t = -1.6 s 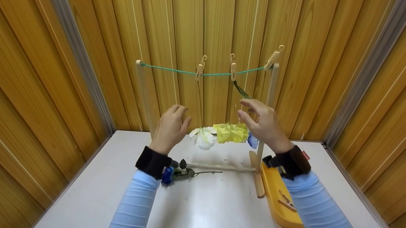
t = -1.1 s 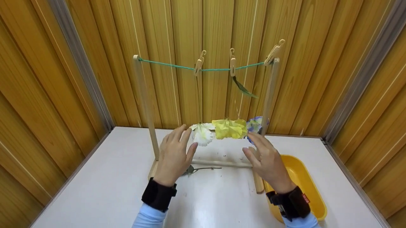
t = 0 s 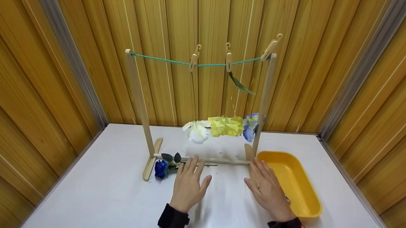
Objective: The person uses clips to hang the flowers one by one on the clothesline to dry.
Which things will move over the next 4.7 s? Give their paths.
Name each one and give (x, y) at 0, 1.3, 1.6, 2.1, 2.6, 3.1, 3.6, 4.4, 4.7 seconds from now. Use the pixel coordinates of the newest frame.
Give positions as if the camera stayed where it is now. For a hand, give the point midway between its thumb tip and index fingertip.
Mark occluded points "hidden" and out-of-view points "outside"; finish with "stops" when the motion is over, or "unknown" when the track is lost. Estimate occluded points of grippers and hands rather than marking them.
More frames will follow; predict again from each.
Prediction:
beige clothespin with hook: (288, 200) (288, 200) (288, 200) (276, 192) (275, 188) (262, 172) (237, 168) (231, 168) (231, 167)
left hand: (210, 170) (255, 183) (259, 189) (262, 194) (258, 191) (253, 183) (242, 179) (237, 181) (237, 181)
right hand: (251, 172) (279, 187) (279, 191) (279, 201) (277, 191) (264, 176) (242, 173) (238, 173) (238, 173)

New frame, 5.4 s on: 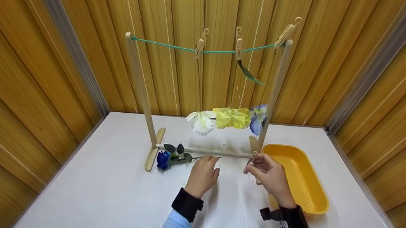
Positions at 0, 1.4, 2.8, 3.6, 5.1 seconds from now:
blue rose with leafy stem: (181, 158) (181, 170) (188, 179) (187, 180) (184, 174)
beige clothespin with hook: (251, 162) (255, 161) (253, 162) (254, 162) (242, 156)
left hand: (220, 167) (201, 173) (215, 183) (215, 186) (216, 167)
right hand: (252, 164) (256, 163) (255, 165) (255, 164) (244, 160)

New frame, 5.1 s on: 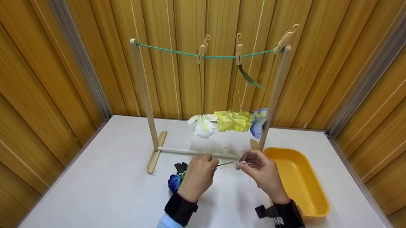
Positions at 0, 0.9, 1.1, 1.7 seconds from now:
blue rose with leafy stem: (185, 176) (205, 180) (209, 178) (206, 165)
beige clothespin with hook: (242, 159) (233, 151) (231, 150) (220, 133)
left hand: (217, 169) (218, 162) (218, 161) (211, 149)
right hand: (245, 163) (236, 153) (234, 151) (223, 135)

